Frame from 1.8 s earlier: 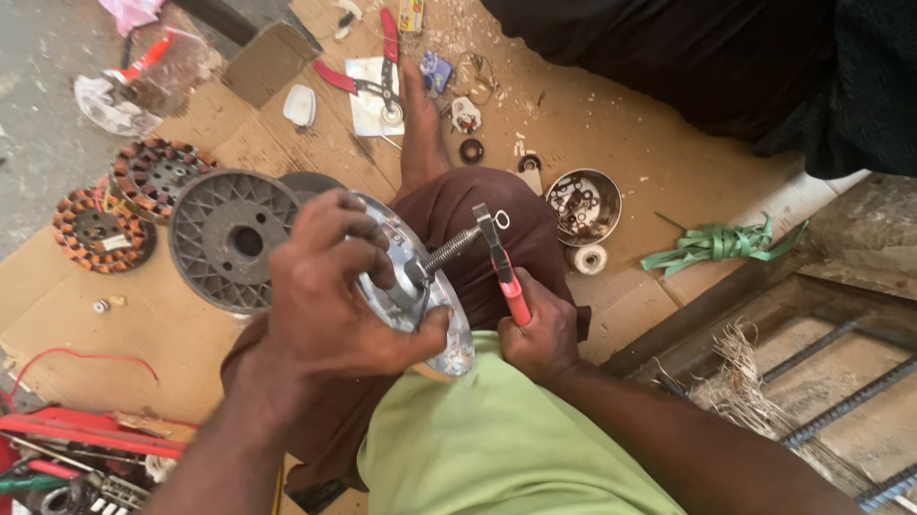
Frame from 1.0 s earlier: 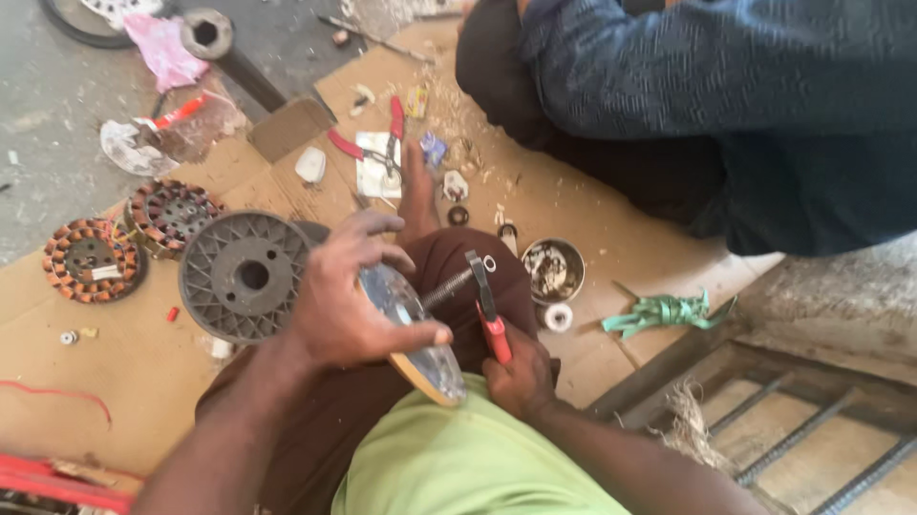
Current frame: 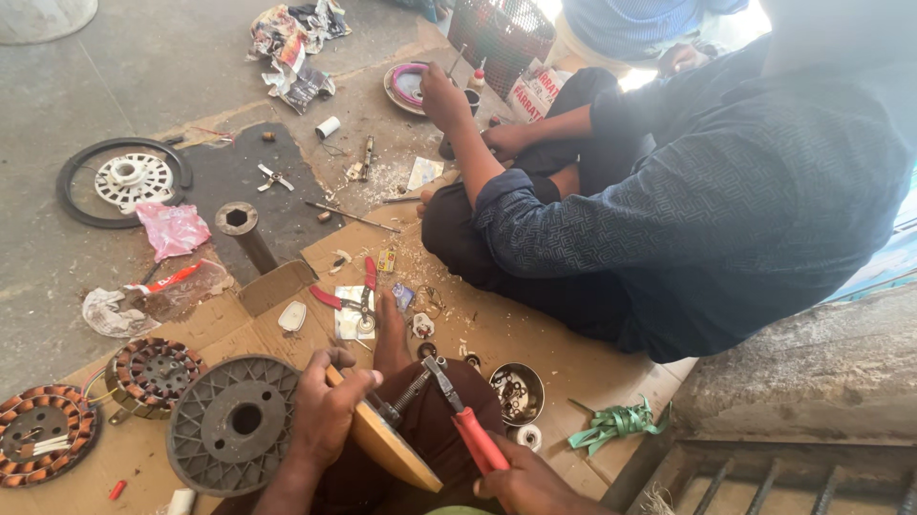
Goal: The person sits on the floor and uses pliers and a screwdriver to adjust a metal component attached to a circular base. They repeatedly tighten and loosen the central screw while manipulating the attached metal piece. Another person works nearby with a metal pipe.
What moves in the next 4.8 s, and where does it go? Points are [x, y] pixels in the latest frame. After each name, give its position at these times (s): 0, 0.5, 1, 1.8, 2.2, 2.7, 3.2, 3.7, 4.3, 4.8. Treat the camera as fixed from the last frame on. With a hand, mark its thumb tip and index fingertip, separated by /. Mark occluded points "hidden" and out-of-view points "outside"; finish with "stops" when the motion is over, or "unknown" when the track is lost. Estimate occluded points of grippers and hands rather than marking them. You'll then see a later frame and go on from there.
round metal cover with orange rim and central screw: [384, 433] [396, 424] [398, 384] [361, 424] [355, 429] [365, 445] [369, 443] [386, 438] [390, 446] [382, 445]
red-handled combination pliers: [467, 418] [467, 411] [480, 379] [444, 412] [445, 412] [453, 416] [457, 418] [466, 415] [474, 424] [475, 422]
left hand: [372, 372]/[354, 362] [390, 369]/[362, 354] [381, 341]/[358, 334] [357, 377]/[330, 364] [350, 383]/[325, 370] [371, 403]/[336, 386] [375, 401]/[339, 385] [393, 399]/[354, 383] [416, 412]/[362, 394] [392, 429]/[354, 405]
right hand: [478, 487]/[470, 431] [478, 465]/[474, 420] [481, 422]/[483, 429] [449, 445]/[447, 430] [453, 446]/[456, 435] [460, 450]/[469, 439] [465, 448]/[469, 426] [467, 448]/[474, 420] [480, 498]/[507, 493] [499, 490]/[506, 466]

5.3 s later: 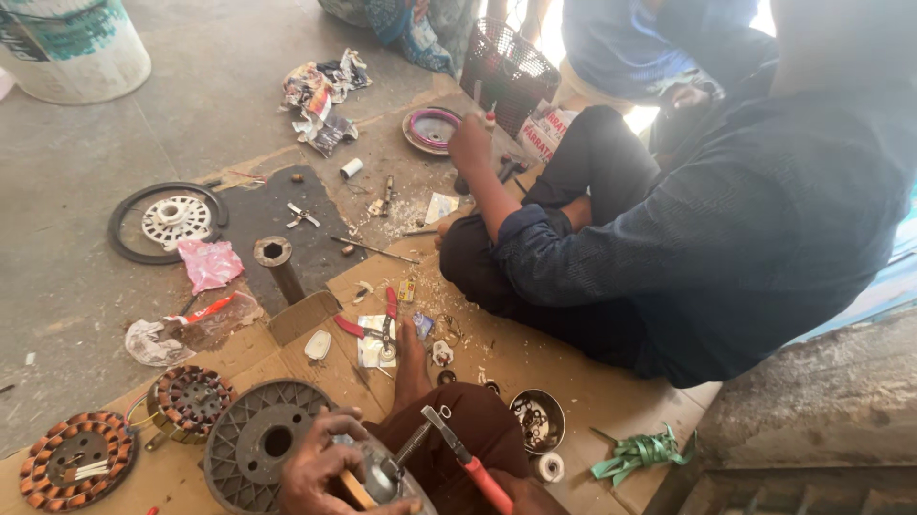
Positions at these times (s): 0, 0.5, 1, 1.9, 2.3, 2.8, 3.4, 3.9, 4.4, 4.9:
round metal cover with orange rim and central screw: [372, 479] [430, 447] [451, 407] [422, 442] [406, 452] [449, 408] [439, 427] [436, 453] outside outside
red-handled combination pliers: [471, 463] [513, 456] [519, 433] [514, 451] [509, 452] [498, 453] [498, 441] [491, 429] [420, 473] [386, 481]
left hand: [405, 504]/[365, 481] [390, 421]/[398, 374] [407, 346]/[450, 342] [369, 363]/[413, 389] [432, 420]/[434, 430] [481, 457]/[399, 377] [458, 444]/[399, 369] [433, 429]/[393, 396] outside [296, 480]/[220, 493]
right hand: [477, 495]/[468, 450] [502, 457]/[489, 433] [541, 468]/[508, 423] [533, 489]/[510, 437] [527, 485]/[511, 432] [525, 493]/[507, 442] [525, 488]/[508, 433] [537, 483]/[501, 438] [499, 510]/[458, 466] outside/[460, 505]

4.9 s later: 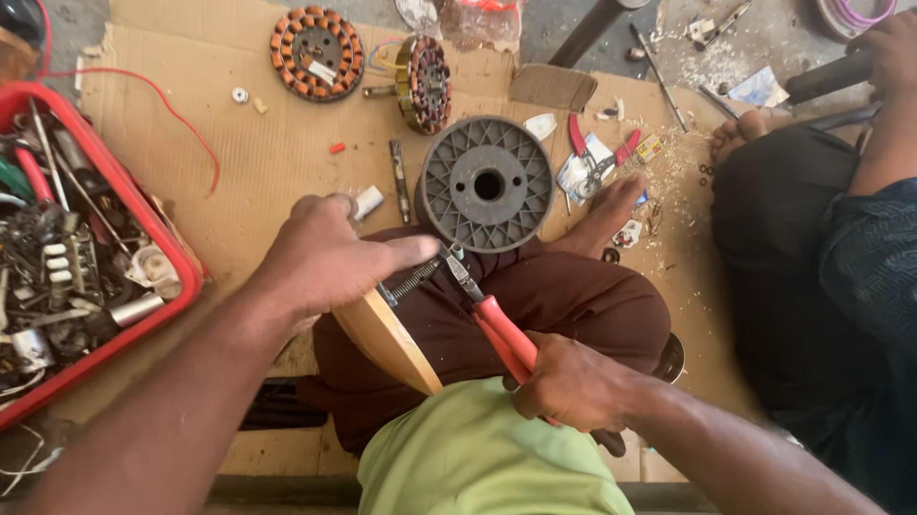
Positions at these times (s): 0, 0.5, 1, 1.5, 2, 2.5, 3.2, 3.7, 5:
round metal cover with orange rim and central screw: [381, 323] [347, 327] [340, 327] [341, 327] [322, 312] [322, 314] [398, 374] [416, 380] [419, 307]
red-handled combination pliers: [489, 312] [472, 308] [467, 306] [466, 300] [441, 277] [445, 287] [501, 333] [525, 342] [524, 342]
left hand: [428, 244]/[361, 192] [352, 258]/[339, 250] [322, 260]/[319, 253] [313, 263]/[314, 234] [304, 247]/[319, 244] [311, 245]/[333, 229] [427, 313]/[396, 314] [481, 473]/[459, 388] [467, 350]/[460, 342]
right hand: [525, 406]/[531, 390] [510, 385]/[511, 371] [513, 380]/[485, 329] [504, 364]/[469, 315] [468, 334]/[440, 292] [466, 357]/[466, 275] [513, 405]/[501, 322] [552, 412]/[549, 387] [531, 422]/[535, 412]

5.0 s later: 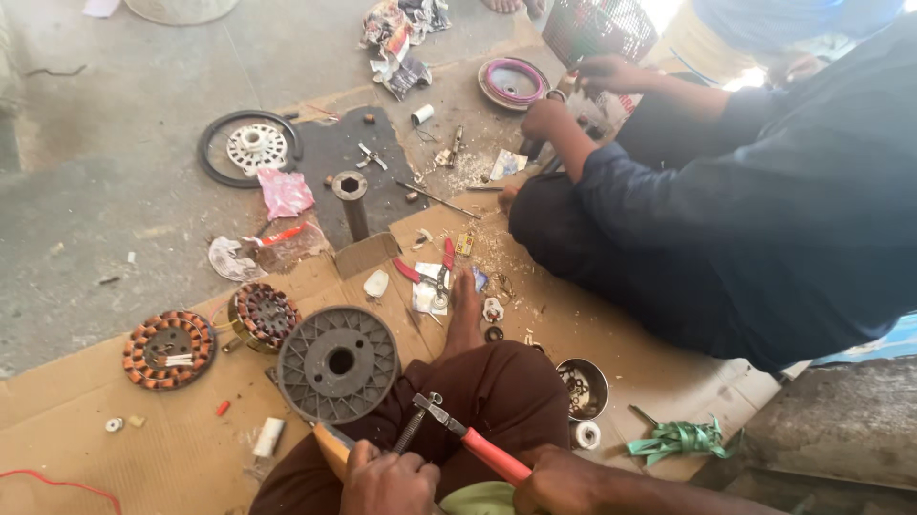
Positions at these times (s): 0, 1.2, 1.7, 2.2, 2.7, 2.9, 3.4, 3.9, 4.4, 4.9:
round metal cover with orange rim and central screw: [365, 479] [476, 403] [436, 393] [444, 388] [469, 379] [458, 383] [445, 389] [441, 392] [430, 399] [431, 400]
red-handled combination pliers: [474, 441] [539, 406] [518, 438] [524, 441] [534, 453] [528, 446] [534, 435] [525, 409] [515, 396] [509, 396]
left hand: [429, 485]/[421, 483] [519, 406]/[474, 352] [457, 426]/[446, 391] [465, 420]/[451, 376] [482, 433]/[483, 362] [477, 434]/[468, 350] [478, 422]/[440, 330] [469, 405]/[424, 333] [457, 406]/[398, 334] [464, 409]/[401, 333]
right hand: [523, 508]/[525, 496] [567, 481]/[561, 471] [548, 512]/[523, 458] [545, 513]/[525, 451] outside/[527, 446] outside/[525, 449] [542, 505]/[535, 457] [546, 469]/[531, 415] [528, 480]/[543, 430] [551, 447]/[535, 429]

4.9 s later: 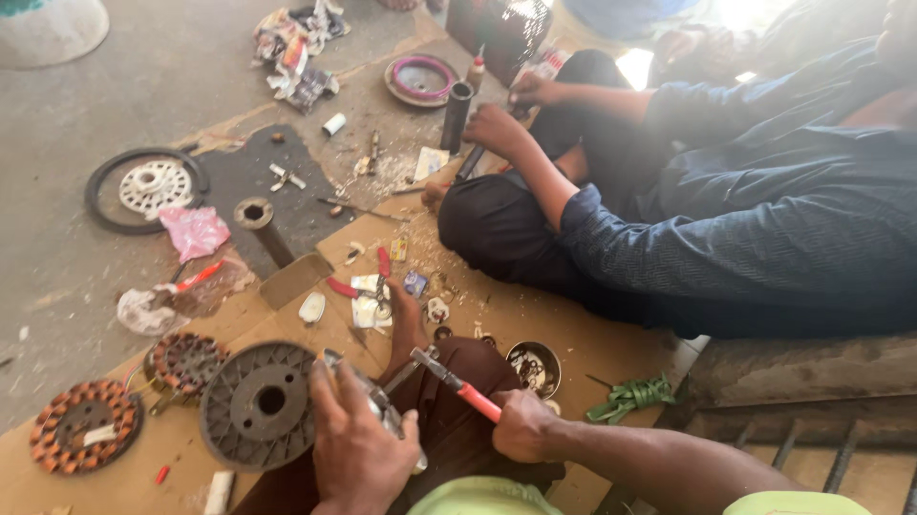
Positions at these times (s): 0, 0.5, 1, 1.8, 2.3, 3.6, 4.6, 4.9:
round metal cover with orange rim and central screw: [375, 412] [373, 413] [395, 385] [404, 387] [414, 377] [392, 407] [369, 441] [365, 427]
red-handled combination pliers: [464, 389] [474, 404] [493, 407] [497, 405] [500, 406] [494, 413] [491, 423] [484, 414]
left hand: [412, 413]/[332, 351] [413, 437]/[395, 438] [439, 423]/[420, 434] [455, 418]/[439, 428] [464, 413]/[455, 418] [360, 347]/[411, 337] [412, 399]/[414, 420] [368, 415]/[412, 409]
right hand: [511, 430]/[495, 415] [519, 439]/[495, 419] [526, 441]/[496, 407] [525, 444]/[496, 401] [529, 450]/[499, 405] [527, 450]/[497, 412] [512, 439]/[496, 405] [515, 443]/[495, 409]

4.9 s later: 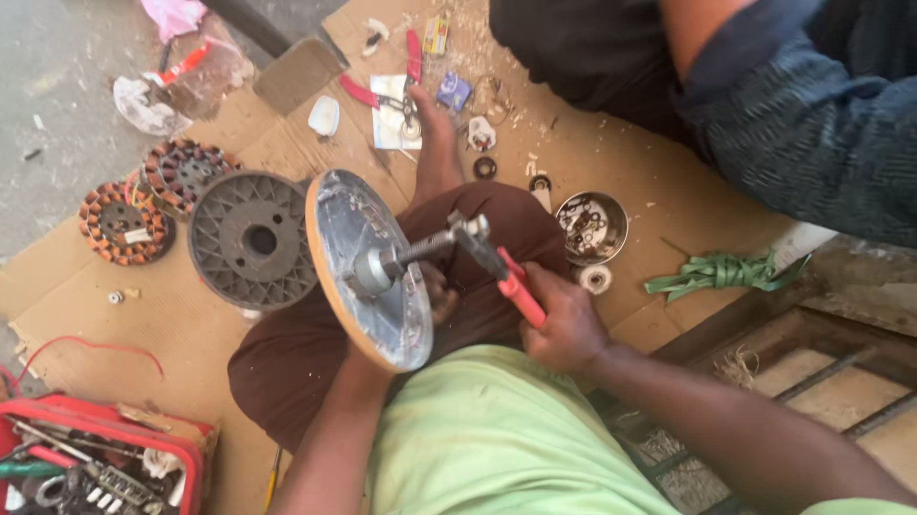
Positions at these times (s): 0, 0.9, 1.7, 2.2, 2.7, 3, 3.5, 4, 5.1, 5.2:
round metal cover with orange rim and central screw: [368, 270] [402, 278] [398, 308] [419, 291] [399, 299] [409, 278] [403, 266] [303, 388] [242, 396] [240, 397]
red-handled combination pliers: [504, 275] [523, 269] [518, 285] [534, 279] [523, 289] [518, 264] [515, 262] [434, 306] [387, 298] [388, 298]
left hand: [372, 259]/[423, 257] [361, 138]/[359, 194] [417, 206]/[426, 238] [350, 158]/[364, 212] [460, 211]/[422, 241] [312, 189]/[368, 178] [451, 302]/[419, 280] [330, 388]/[296, 406] [204, 341]/[198, 361] [203, 346]/[202, 360]
right hand: [534, 311]/[518, 272] [545, 318]/[525, 264] [531, 292]/[521, 247] [554, 319]/[531, 266] [543, 323]/[527, 272] [540, 315]/[523, 261] [536, 316]/[522, 264] [502, 357]/[471, 287] [429, 338]/[417, 315] [432, 335]/[418, 312]

